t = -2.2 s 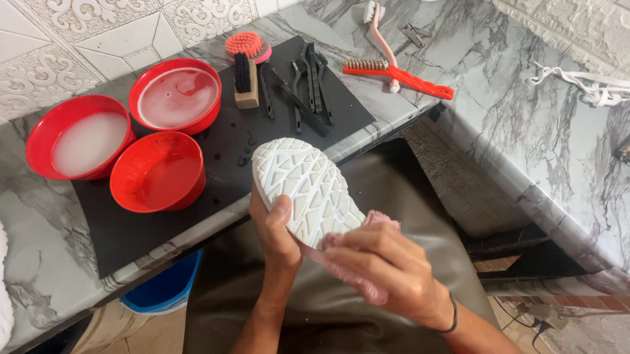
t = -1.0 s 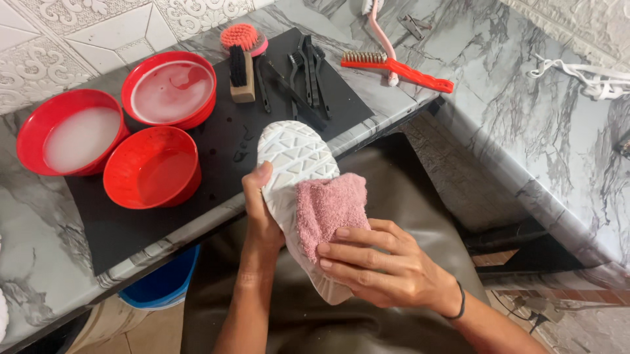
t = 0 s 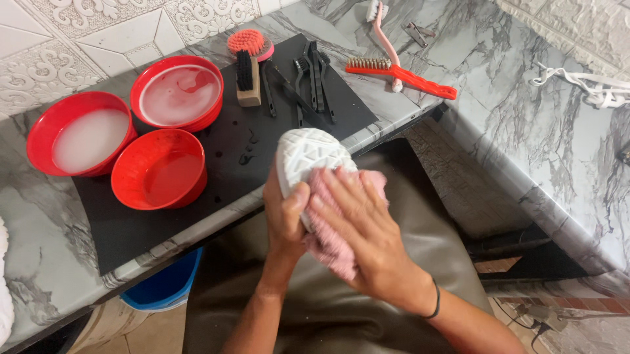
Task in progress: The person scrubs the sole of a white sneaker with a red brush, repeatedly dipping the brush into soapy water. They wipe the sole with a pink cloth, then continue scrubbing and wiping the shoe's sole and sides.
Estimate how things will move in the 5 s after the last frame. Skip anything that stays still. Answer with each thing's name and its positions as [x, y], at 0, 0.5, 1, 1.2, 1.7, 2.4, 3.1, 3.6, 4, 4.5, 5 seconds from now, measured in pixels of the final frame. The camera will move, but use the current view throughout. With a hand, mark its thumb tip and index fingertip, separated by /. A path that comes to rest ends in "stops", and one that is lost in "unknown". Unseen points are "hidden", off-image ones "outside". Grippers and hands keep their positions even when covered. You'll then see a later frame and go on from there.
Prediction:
white sneaker: [313, 177] [309, 194] [295, 198] [296, 198] [297, 196] [297, 191] [287, 198] [288, 198] [335, 233] [295, 198] [347, 238]
pink cloth: [341, 222] [354, 246] [360, 232] [348, 244] [370, 260] [393, 254] [357, 252] [356, 258] [366, 216] [428, 230] [394, 237]
left hand: [298, 190]/[302, 153] [268, 191]/[269, 147] [257, 191]/[245, 155] [256, 197]/[256, 155] [264, 201]/[261, 152] [281, 216]/[247, 158] [253, 224]/[245, 189] [250, 221]/[249, 189] [315, 215]/[330, 177] [222, 209]/[243, 172] [305, 323]/[311, 254]
right hand: [330, 263]/[314, 212] [339, 254]/[337, 239] [346, 234]/[341, 223] [335, 245]/[334, 232] [347, 254]/[339, 237] [362, 240]/[358, 232] [353, 242]/[342, 225] [345, 243]/[341, 232] [342, 213]/[338, 198] [423, 219]/[403, 225] [383, 200]/[370, 218]

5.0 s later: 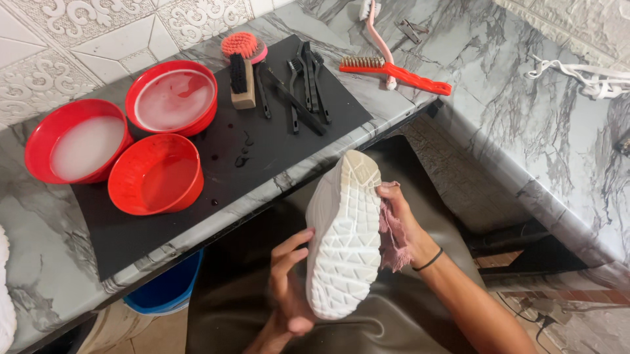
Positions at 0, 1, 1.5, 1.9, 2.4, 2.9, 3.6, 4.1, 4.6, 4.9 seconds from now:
white sneaker: [344, 236] [329, 289] [328, 281] [318, 278] [307, 275] [306, 273] stops
pink cloth: [393, 234] [364, 220] [521, 99] stops
red long-handled brush: [395, 73] [395, 73] [395, 73] [365, 43] [184, 78] [175, 90] [142, 72] [98, 136] [67, 123] [142, 157]
left hand: [301, 321]/[307, 252] [290, 220]/[332, 233] [291, 217]/[331, 228] [281, 220]/[318, 229] [277, 221]/[316, 231] [280, 219]/[317, 227] stops
right hand: [380, 198]/[368, 215] [357, 254]/[347, 203] [430, 97]/[442, 59] [381, 72]/[385, 69] [207, 94]/[199, 85] [202, 101]/[200, 95] [184, 77]/[185, 72] [122, 135]/[127, 133] [113, 124]/[108, 117] [180, 154]/[185, 151]

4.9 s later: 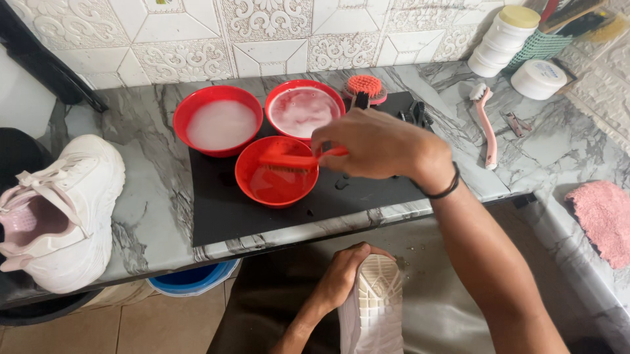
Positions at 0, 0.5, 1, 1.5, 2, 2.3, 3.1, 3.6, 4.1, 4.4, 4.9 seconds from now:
white sneaker: [373, 309] [378, 314] [378, 327] [373, 314] [399, 319] [394, 319] [406, 329] [422, 334] stops
red long-handled brush: [313, 160] [315, 158] [323, 150] [332, 154] [428, 204] [491, 291] [451, 276] [459, 284] [453, 291] [467, 278] [456, 291]
left hand: [368, 250]/[391, 267] [372, 261]/[389, 263] [359, 257]/[382, 250] [359, 241]/[371, 246] [393, 261]/[397, 259] [379, 261]/[382, 250] [377, 275]/[406, 283] [403, 280]/[428, 286] [404, 278]/[427, 286] [404, 278]/[428, 287] [408, 279]/[431, 291]
right hand: [321, 165]/[319, 163] [327, 174]/[326, 170] [334, 171]/[335, 159] [346, 182]/[340, 165] [463, 240]/[430, 215] [503, 299]/[477, 291] [457, 261]/[463, 285] [466, 261]/[470, 287] [461, 271]/[468, 296] [465, 265]/[472, 287] [458, 276]/[472, 297]

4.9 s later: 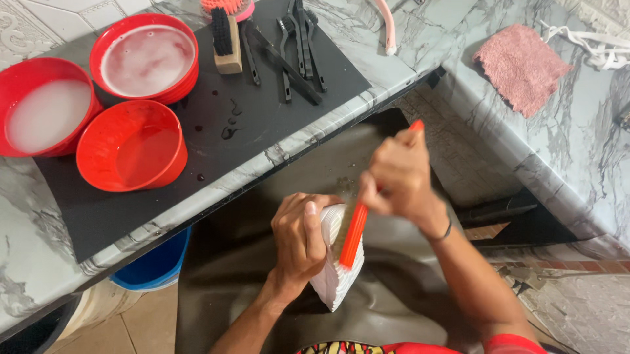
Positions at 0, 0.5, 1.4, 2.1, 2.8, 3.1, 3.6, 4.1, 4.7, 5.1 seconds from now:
red long-handled brush: [362, 205] [357, 221] [363, 171] [353, 176] [341, 230] [349, 215] [338, 231] [337, 223] [333, 211] [358, 194]
left hand: [307, 212]/[342, 212] [318, 211]/[343, 212] [299, 211]/[336, 212] [304, 210]/[338, 213] [289, 205]/[326, 207] [285, 204]/[323, 206] [286, 201]/[324, 204] [295, 191]/[326, 206] [304, 196]/[329, 212] [293, 197]/[329, 205]
right hand: [360, 188]/[384, 202] [352, 200]/[378, 211] [345, 166]/[376, 175] [326, 177]/[358, 179] [341, 202]/[367, 212] [344, 198]/[366, 212] [331, 210]/[357, 214] [318, 211]/[343, 216] [310, 225]/[327, 217] [345, 192]/[372, 195]

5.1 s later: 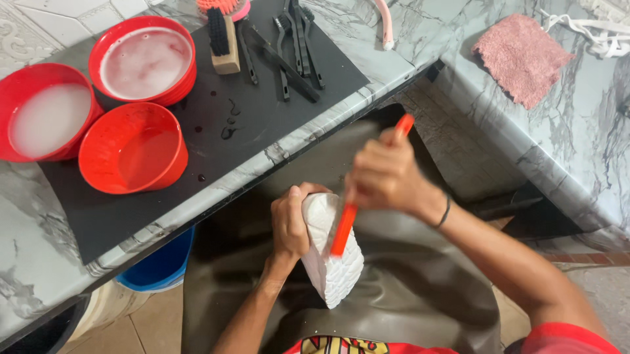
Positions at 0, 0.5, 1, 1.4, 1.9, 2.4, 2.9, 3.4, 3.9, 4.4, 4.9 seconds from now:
red long-handled brush: [356, 192] [365, 190] [370, 184] [350, 216] [343, 235] [343, 232] [348, 228] [363, 189] [356, 156] [352, 149] [333, 164]
left hand: [291, 197]/[328, 204] [288, 200]/[326, 205] [284, 199]/[322, 204] [287, 201]/[324, 206] [287, 200]/[324, 204] [278, 205]/[315, 206] [279, 202]/[317, 204] [306, 189]/[340, 203] [303, 183]/[335, 194] [304, 180]/[333, 199] [305, 185]/[320, 210]
right hand: [343, 191]/[370, 193] [356, 184]/[380, 194] [358, 182]/[381, 193] [341, 202]/[364, 209] [334, 214]/[359, 215] [342, 199]/[365, 212] [348, 199]/[370, 214] [353, 177]/[378, 185] [339, 167]/[364, 173] [333, 162]/[354, 167] [302, 190]/[328, 187]

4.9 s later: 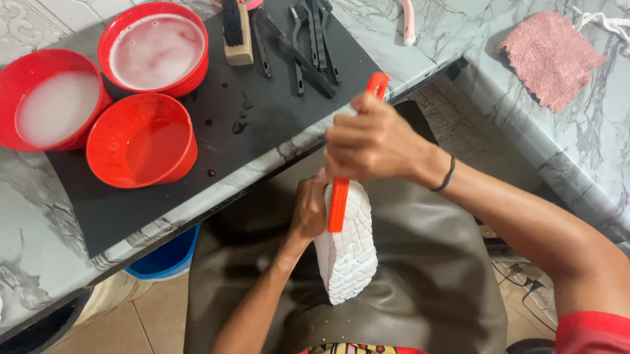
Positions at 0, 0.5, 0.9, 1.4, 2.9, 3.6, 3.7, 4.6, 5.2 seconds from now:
white sneaker: [346, 244] [343, 246] [340, 247] [341, 244] [345, 244] [341, 231] [351, 238] [342, 238] [364, 251]
red long-handled brush: [348, 159] [347, 175] [352, 189] [369, 177] [360, 178] [376, 223] [376, 219] [427, 192] [399, 189]
left hand: [315, 178]/[328, 205] [314, 174]/[338, 205] [307, 183]/[339, 196] [303, 187]/[340, 197] [314, 181]/[345, 196] [314, 162]/[342, 162] [329, 167]/[355, 173] [289, 185]/[340, 186] [333, 205]/[365, 203]
right hand: [315, 185]/[341, 183] [323, 186]/[342, 187] [337, 175]/[363, 180] [363, 168]/[386, 180] [345, 177]/[375, 185] [393, 250]/[380, 225] [392, 247]/[379, 222] [446, 196]/[424, 197] [399, 167]/[416, 185]

